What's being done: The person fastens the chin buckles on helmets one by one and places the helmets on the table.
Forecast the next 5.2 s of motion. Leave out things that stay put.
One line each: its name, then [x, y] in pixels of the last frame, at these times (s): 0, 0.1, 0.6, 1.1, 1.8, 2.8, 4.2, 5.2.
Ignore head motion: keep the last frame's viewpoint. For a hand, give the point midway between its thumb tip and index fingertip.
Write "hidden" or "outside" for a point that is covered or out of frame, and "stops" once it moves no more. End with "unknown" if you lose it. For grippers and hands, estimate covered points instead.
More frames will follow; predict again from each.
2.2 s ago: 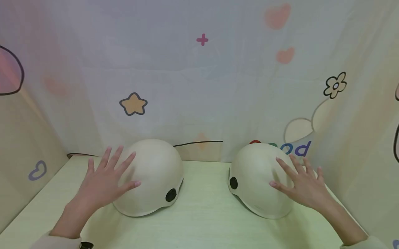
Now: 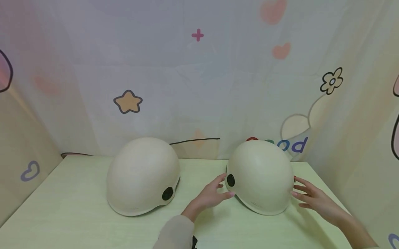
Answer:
white helmet with chin strap: [259, 176] [259, 176] [259, 176] [259, 176] [258, 178] [257, 177] [258, 172] [253, 163]
left hand: [231, 178] [231, 178] [233, 178] [234, 179] [230, 180] [226, 173] [232, 171] [235, 160]
right hand: [289, 180] [289, 180] [288, 181] [287, 180] [286, 179] [285, 179] [253, 190] [259, 179]

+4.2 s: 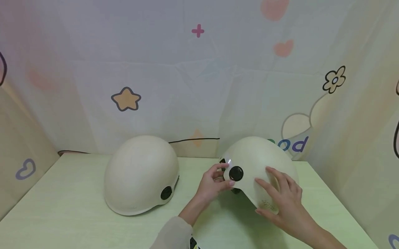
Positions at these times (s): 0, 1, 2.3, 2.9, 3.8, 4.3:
white helmet with chin strap: [259, 173] [254, 164] [248, 161] [247, 161] stops
left hand: [232, 170] [235, 160] [236, 154] [231, 161] [227, 162] [228, 161]
right hand: [253, 190] [260, 180] [270, 171] [268, 169] [269, 163] [274, 163]

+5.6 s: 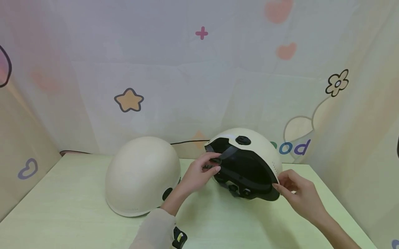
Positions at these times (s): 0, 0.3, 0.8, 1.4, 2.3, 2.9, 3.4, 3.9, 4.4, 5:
white helmet with chin strap: [244, 164] [243, 165] [243, 164] [243, 164] [243, 164] [246, 168] [245, 181] [247, 180] [249, 178] [244, 177]
left hand: [221, 159] [219, 159] [221, 160] [222, 160] [206, 153] [209, 150] [211, 152] [206, 162] [211, 179] [203, 168]
right hand: [272, 180] [270, 182] [267, 167] [268, 164] [270, 163] [275, 163] [278, 170] [280, 173] [280, 178] [273, 187]

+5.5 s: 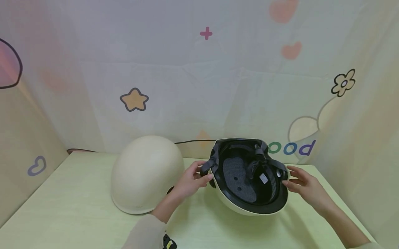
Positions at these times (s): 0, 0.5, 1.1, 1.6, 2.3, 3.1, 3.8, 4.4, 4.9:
white helmet with chin strap: [249, 177] [249, 180] [249, 180] [253, 183] [254, 184] [253, 184] [253, 183] [252, 184] [252, 180]
right hand: [281, 170] [284, 177] [282, 169] [267, 161] [268, 167] [283, 167] [285, 167] [295, 157] [289, 160]

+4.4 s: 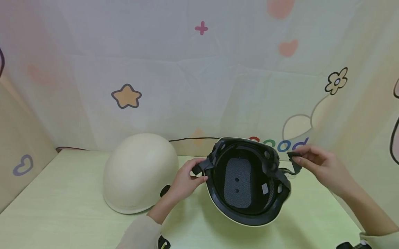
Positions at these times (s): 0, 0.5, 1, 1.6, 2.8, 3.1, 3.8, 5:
left hand: [209, 166] [209, 162] [211, 155] [223, 164] [228, 169] stops
right hand: [289, 156] [284, 159] [261, 165] [250, 163] [245, 167] [244, 169] [239, 173] [243, 173]

